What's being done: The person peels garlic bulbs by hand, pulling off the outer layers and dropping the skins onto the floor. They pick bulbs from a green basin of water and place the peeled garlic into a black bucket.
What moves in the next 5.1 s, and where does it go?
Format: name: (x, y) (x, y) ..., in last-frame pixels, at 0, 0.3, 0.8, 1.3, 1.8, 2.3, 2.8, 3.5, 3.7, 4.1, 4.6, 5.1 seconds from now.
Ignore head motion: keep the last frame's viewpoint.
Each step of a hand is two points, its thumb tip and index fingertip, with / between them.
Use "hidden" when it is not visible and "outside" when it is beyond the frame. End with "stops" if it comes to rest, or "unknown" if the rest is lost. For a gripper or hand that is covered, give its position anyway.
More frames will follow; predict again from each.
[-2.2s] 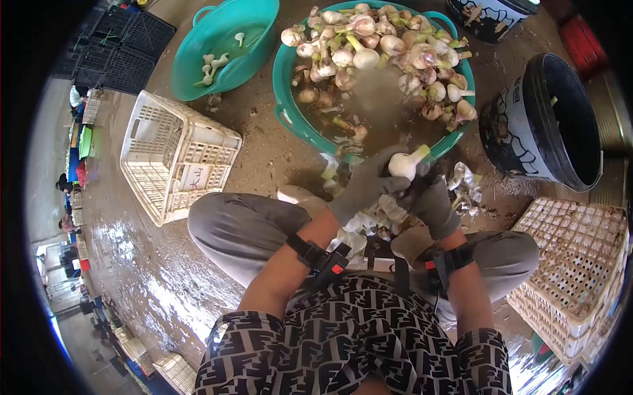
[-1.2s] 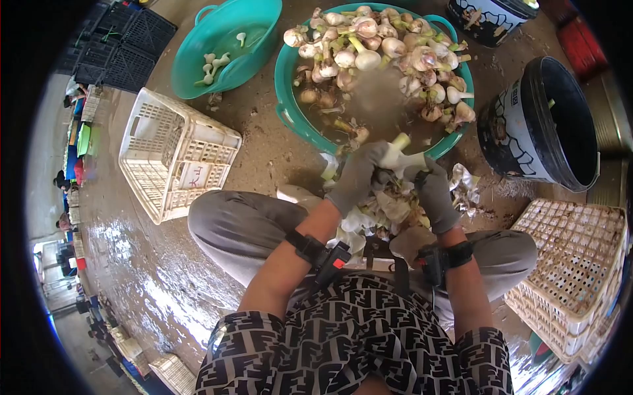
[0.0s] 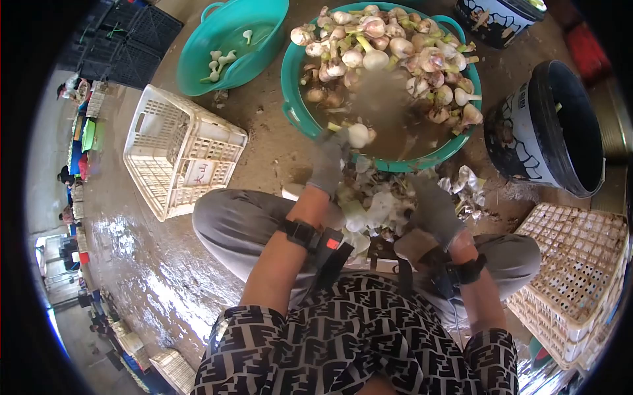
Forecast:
garlic bulb: (359, 135) (487, 134) hidden hidden hidden hidden hidden hidden hidden hidden hidden hidden
garlic bulb: (383, 138) (388, 140) (396, 143) (412, 161) (404, 173) (399, 164) (394, 167) (426, 166) (563, 128) hidden hidden hidden
garlic bulb: hidden hidden hidden hidden hidden hidden hidden hidden hidden (395, 107) (403, 168) (391, 160)
left hand: (349, 131)/(351, 132) (382, 133)/(380, 118) (387, 142)/(380, 131) (413, 156)/(412, 142) (408, 191)/(408, 152) (388, 149)/(397, 162) (394, 150)/(385, 147) (408, 140)/(403, 132) (389, 75)/(372, 48) (392, 114)/(389, 89) (411, 190)/(403, 145) (385, 145)/(398, 158)
right hand: (412, 203)/(412, 175) (490, 144)/(475, 125) (424, 160)/(420, 155) (411, 167)/(416, 144) (415, 176)/(416, 172) (411, 177)/(413, 165) (416, 184)/(417, 179) (419, 166)/(422, 147) (519, 122)/(508, 109) (437, 144)/(428, 142) (421, 167)/(412, 164) (410, 171)/(413, 165)

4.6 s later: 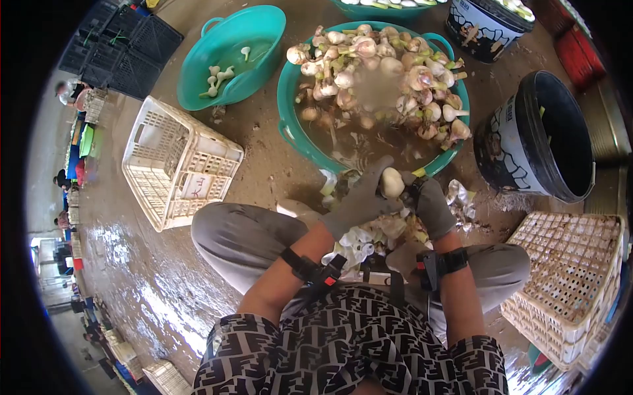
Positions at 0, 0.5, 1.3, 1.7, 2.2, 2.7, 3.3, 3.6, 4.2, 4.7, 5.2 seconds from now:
garlic bulb: (392, 183) (380, 176) (377, 187) (354, 156) (566, 118) hidden hidden hidden hidden hidden hidden
garlic bulb: (419, 78) (419, 78) (419, 78) (419, 78) (412, 117) (403, 160) (383, 177) (382, 175) (390, 202) (382, 186) (383, 181)
left hand: (399, 204)/(391, 161) (374, 162)/(387, 173) (377, 173)/(382, 162) (338, 148)/(343, 151) (437, 89)/(429, 56) (410, 174)/(406, 135) (368, 153)/(391, 169) (370, 159)/(385, 168) (383, 192)/(388, 180) (385, 187)/(385, 171) (367, 176)/(370, 163)
right hand: (408, 181)/(400, 179) (398, 186)/(401, 180) (416, 204)/(425, 188) (411, 226)/(407, 204) (521, 141)/(503, 122) (417, 155)/(411, 159) (401, 186)/(402, 188) (404, 195)/(405, 185) (434, 191)/(439, 183) (399, 184)/(398, 175) (417, 209)/(417, 203)

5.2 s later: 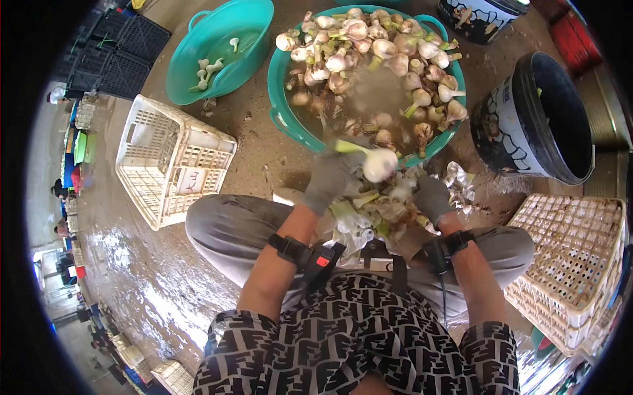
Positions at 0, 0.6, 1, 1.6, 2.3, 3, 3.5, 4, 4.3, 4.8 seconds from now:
garlic bulb: (380, 164) (399, 156) (554, 120) hidden hidden hidden hidden hidden hidden hidden
garlic bulb: hidden hidden hidden (390, 157) (366, 151) (376, 163) (378, 154) (384, 160) (360, 141) (367, 147)
left hand: (363, 159)/(366, 146) (374, 157)/(377, 148) (364, 139)/(356, 119) (394, 172)/(389, 134) (360, 137)/(371, 149) (366, 140)/(378, 154) (361, 134)/(382, 140) (375, 139)/(377, 146) (357, 143)/(364, 131) (351, 141)/(364, 142)
right hand: (416, 192)/(416, 186) (395, 165)/(401, 140) (464, 140)/(463, 123) (402, 148)/(401, 153) (392, 174)/(391, 166) (390, 172)/(393, 164) (399, 180)/(399, 168) (408, 181)/(415, 163) (421, 196)/(430, 176) (393, 164)/(394, 157)

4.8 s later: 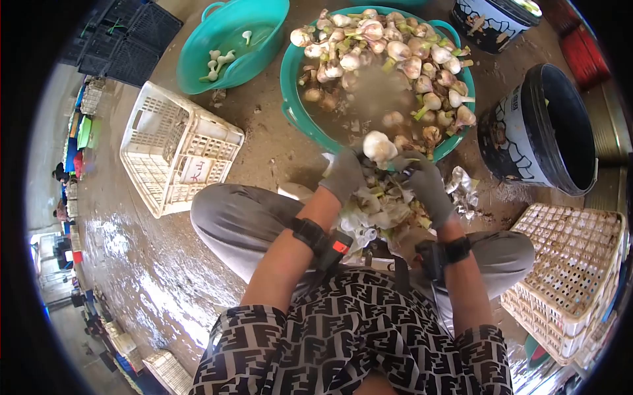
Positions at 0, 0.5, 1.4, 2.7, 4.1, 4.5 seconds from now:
garlic bulb: (378, 146) (376, 149) (439, 151) hidden hidden hidden
garlic bulb: hidden hidden hidden (394, 160) (375, 144) (388, 159)
left hand: (362, 139)/(374, 141) (365, 141)/(370, 140) (405, 132)/(406, 127) (403, 177)/(399, 151) (363, 128)/(374, 139) (390, 149)/(384, 148)
right hand: (403, 164)/(404, 157) (395, 164)/(402, 158) (433, 156)/(437, 143) (414, 167)/(407, 168) (441, 173)/(442, 161) (403, 160)/(404, 148)

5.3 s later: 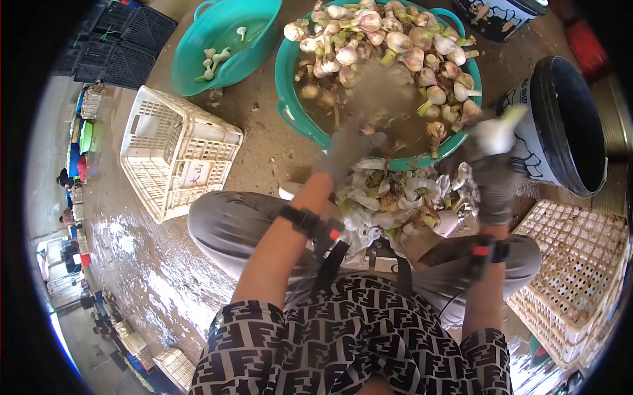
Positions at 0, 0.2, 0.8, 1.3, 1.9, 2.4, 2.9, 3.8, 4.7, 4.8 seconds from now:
garlic bulb: (494, 135) (581, 128) hidden hidden hidden hidden hidden hidden hidden hidden
garlic bulb: hidden hidden (403, 162) (387, 160) (389, 157) (382, 149) (404, 170) (376, 148) hidden hidden
left hand: (383, 139)/(370, 124) (379, 141)/(364, 118) (408, 182)/(405, 140) (377, 136)/(394, 146) (384, 141)/(374, 135) (372, 132)/(369, 134) (396, 162)/(396, 153) (352, 140)/(359, 142) (416, 147)/(420, 128) (410, 162)/(408, 131)
right hand: (507, 154)/(492, 133) (486, 147)/(483, 131) (419, 155)/(416, 165) (409, 172)/(411, 162) (411, 181)/(412, 174) (425, 181)/(430, 167) (429, 170)/(432, 163) (422, 159)/(414, 155) (452, 162)/(445, 156) (424, 159)/(425, 157)

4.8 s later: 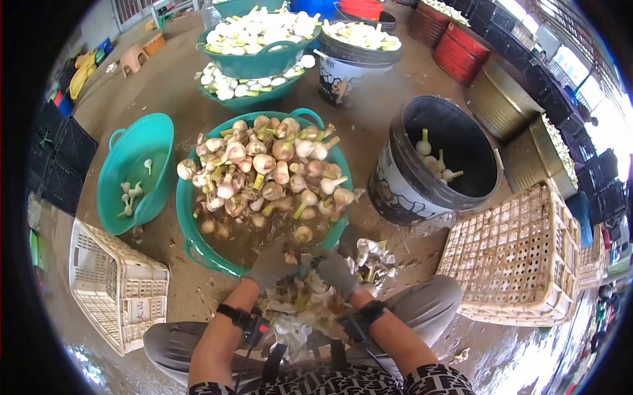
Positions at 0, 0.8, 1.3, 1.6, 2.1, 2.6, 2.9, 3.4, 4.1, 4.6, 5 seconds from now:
garlic bulb: (292, 258) (291, 272) (293, 278) (289, 278) (283, 272) (288, 280) (254, 262) (408, 180) hidden hidden hidden
garlic bulb: hidden hidden hidden hidden hidden hidden hidden (260, 249) (295, 272) (286, 278) (276, 268)
left hand: (297, 267)/(289, 241) (297, 280)/(290, 259) (288, 272)/(291, 262) (275, 264)/(290, 267) (268, 265)/(286, 269) (272, 268)/(276, 265) (233, 265)/(242, 254) (272, 253)/(255, 247) (304, 284)/(292, 253) (293, 288)/(285, 265) (268, 264)/(283, 267)
right hand: (309, 259)/(312, 255) (304, 278)/(306, 277) (305, 274)/(302, 276) (302, 276)/(301, 270) (311, 283)/(305, 274) (319, 277)/(318, 269) (323, 282)/(323, 263) (398, 210)/(381, 192) (299, 259)/(299, 263) (298, 279)/(294, 279) (296, 278)/(296, 271)

